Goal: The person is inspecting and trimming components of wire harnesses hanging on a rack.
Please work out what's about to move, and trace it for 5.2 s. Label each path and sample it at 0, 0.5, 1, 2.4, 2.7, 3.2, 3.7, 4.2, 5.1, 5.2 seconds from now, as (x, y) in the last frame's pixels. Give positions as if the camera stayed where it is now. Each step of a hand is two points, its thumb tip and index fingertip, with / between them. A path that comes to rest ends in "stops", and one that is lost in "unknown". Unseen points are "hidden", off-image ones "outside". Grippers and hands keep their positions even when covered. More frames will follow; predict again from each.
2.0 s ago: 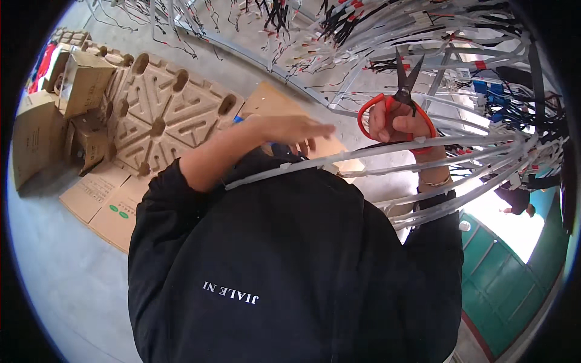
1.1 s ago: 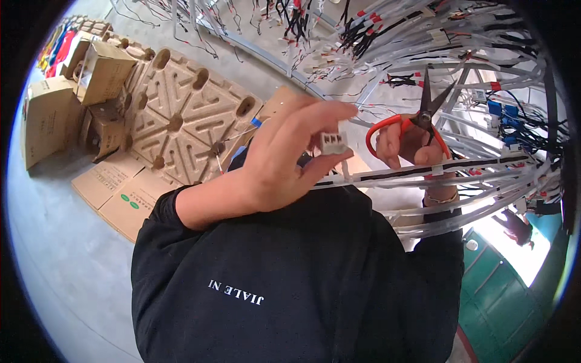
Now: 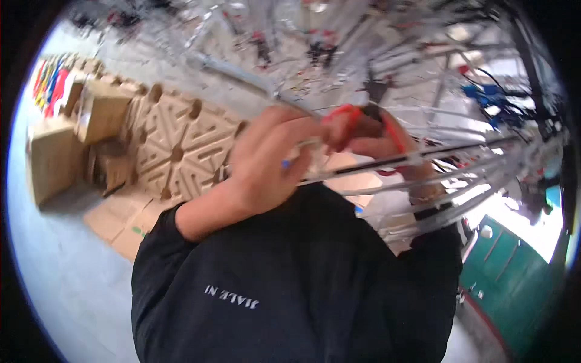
red-handled scissors: (372, 113) (371, 111) (387, 117) (450, 226) (475, 233) (473, 192) (471, 188) (467, 183) (465, 185) (461, 184)
white-sleeved wire harness: (372, 166) (381, 154) (394, 156) hidden hidden hidden hidden hidden hidden hidden
white-sleeved wire harness: hidden hidden hidden (437, 121) (448, 116) (429, 156) (440, 172) (402, 168) (398, 169) (394, 175)
bundle of white wire harnesses: (463, 192) (457, 190) (446, 175) (497, 219) (508, 230) (498, 224) (489, 225) (488, 225) (489, 227) (485, 231)
left hand: (305, 143)/(316, 125) (310, 190)/(321, 167) (355, 175)/(363, 160) (405, 115)/(408, 99) (419, 115)/(421, 100) (395, 190)/(399, 178) (399, 199)/(404, 189) (304, 209)/(315, 197) (277, 221)/(276, 214) (283, 222)/(280, 213)
right hand: (349, 155)/(340, 142) (351, 136)/(343, 126) (372, 131)/(366, 131) (433, 238)/(426, 227) (461, 252)/(447, 242) (449, 190)/(458, 182) (443, 180)/(458, 177) (452, 168)/(456, 154) (458, 174)/(454, 152) (458, 176)/(458, 151)

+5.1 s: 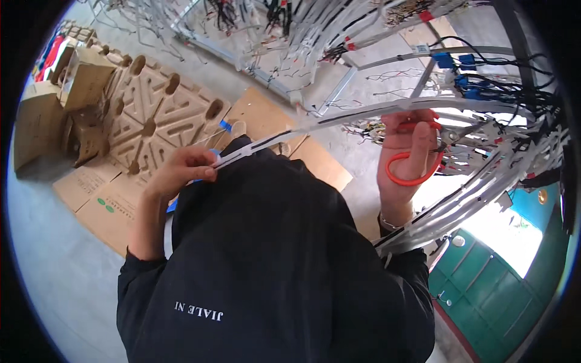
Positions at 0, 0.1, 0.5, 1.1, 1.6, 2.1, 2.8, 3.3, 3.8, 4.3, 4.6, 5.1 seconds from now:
red-handled scissors: (434, 145) (429, 143) (431, 136) (430, 139) (409, 132) (361, 98) (354, 113) hidden hidden hidden hidden hidden
white-sleeved wire harness: (350, 118) (344, 125) (356, 129) (362, 115) (374, 111) (379, 111) (353, 102) hidden hidden hidden hidden hidden
bundle of white wire harnesses: (468, 200) (462, 203) (468, 192) (470, 189) (459, 187) (426, 177) (373, 120) (350, 79) (358, 59) (344, 54) (375, 76) (370, 95)
left hand: (215, 173)/(217, 167) (223, 177)/(222, 167) (230, 166)/(241, 141) (286, 88)/(295, 54) (248, 70)/(263, 40) (288, 137)/(302, 123) (323, 105)/(320, 103) (401, 121)/(406, 55) (363, 91)/(383, 53) (360, 113)/(372, 81) (356, 133)/(379, 96) (357, 145)/(379, 99)
right hand: (424, 131)/(419, 105) (425, 132)/(424, 105) (409, 126)/(420, 101) (412, 132)/(424, 99) (399, 123)/(393, 103) (349, 92)/(338, 95) (350, 98)/(339, 97) (307, 74)/(297, 66) (323, 50)/(315, 39) (305, 60)/(297, 53) (302, 57)/(286, 54) (297, 93)/(283, 94)

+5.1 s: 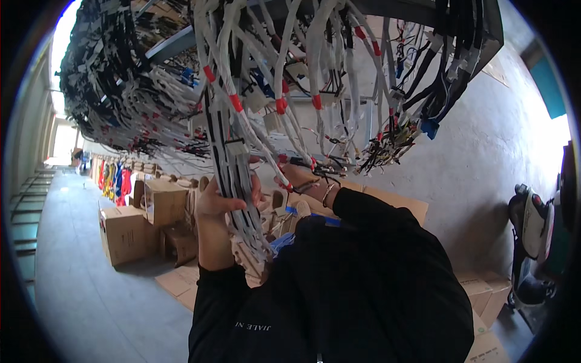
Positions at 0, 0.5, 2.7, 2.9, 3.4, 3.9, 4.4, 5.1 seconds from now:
red-handled scissors: hidden (291, 181) (308, 170) (309, 171) (319, 169) (319, 170) (320, 184) (375, 173)
bundle of white wire harnesses: (231, 172) (241, 188) (265, 168) (263, 171) (269, 175) (274, 163) (279, 156) (247, 151)
left hand: (243, 208)/(254, 163) (248, 220)/(264, 172) (245, 206)/(255, 173) (247, 206)/(254, 174) (264, 205)/(260, 166) (281, 189)/(268, 173) (286, 187)/(274, 158) (271, 187)/(266, 173)
right hand: (275, 174)/(269, 178) (289, 182)/(285, 185) (280, 179)/(282, 164) (281, 178)/(282, 163) (293, 177)/(293, 165) (296, 181)/(291, 170) (298, 192)/(294, 170) (358, 167)/(360, 158)

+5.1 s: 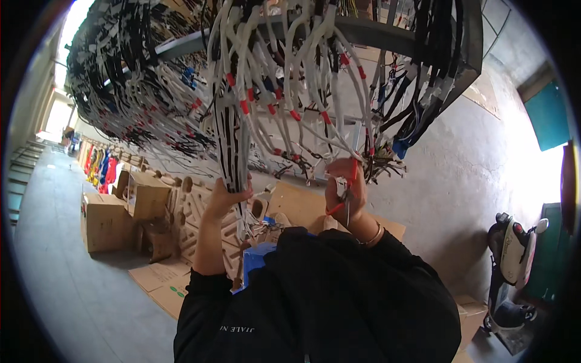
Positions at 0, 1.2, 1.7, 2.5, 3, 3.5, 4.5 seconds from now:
red-handled scissors: (349, 186) (336, 122) (343, 142) (396, 180) (395, 172) (395, 172) (378, 177)
bundle of white wire harnesses: (232, 154) (236, 155) (239, 154) (266, 128) stops
bundle of white wire harnesses: (350, 136) (327, 98) (337, 111) (386, 153) (375, 151) (371, 157) (359, 177)
white-sleeved wire harness: hidden hidden hidden (354, 164) (332, 167) (324, 161) (327, 186)
left hand: (250, 191)/(248, 177) (248, 195)/(246, 179) (254, 192)/(251, 180) (322, 200)/(307, 176) (335, 162)/(339, 153) (329, 161)/(331, 149) (329, 198)/(323, 190)
right hand: (333, 180)/(335, 171) (300, 127)/(330, 102) (319, 134)/(338, 122) (360, 200)/(366, 175) (358, 181)/(367, 164) (367, 183)/(373, 160) (340, 194)/(345, 178)

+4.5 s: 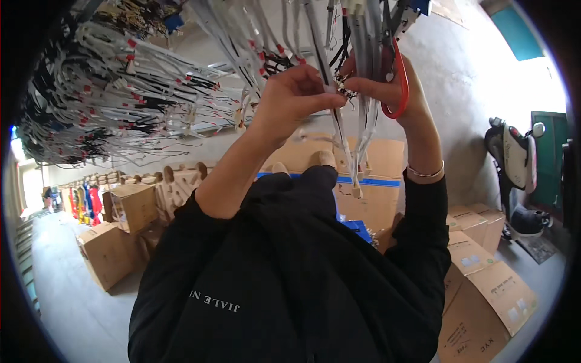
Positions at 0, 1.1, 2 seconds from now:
red-handled scissors: (392, 56) (381, 72) (389, 66)
bundle of white wire harnesses: (367, 64) (355, 59) (365, 48)
white-sleeved wire harness: (329, 86) (355, 109) (296, 72)
left hand: (338, 97)/(326, 90) (337, 185)/(330, 178) (289, 136)/(288, 129)
right hand: (350, 88)/(349, 68) (339, 81)/(344, 61) (348, 71)/(353, 61)

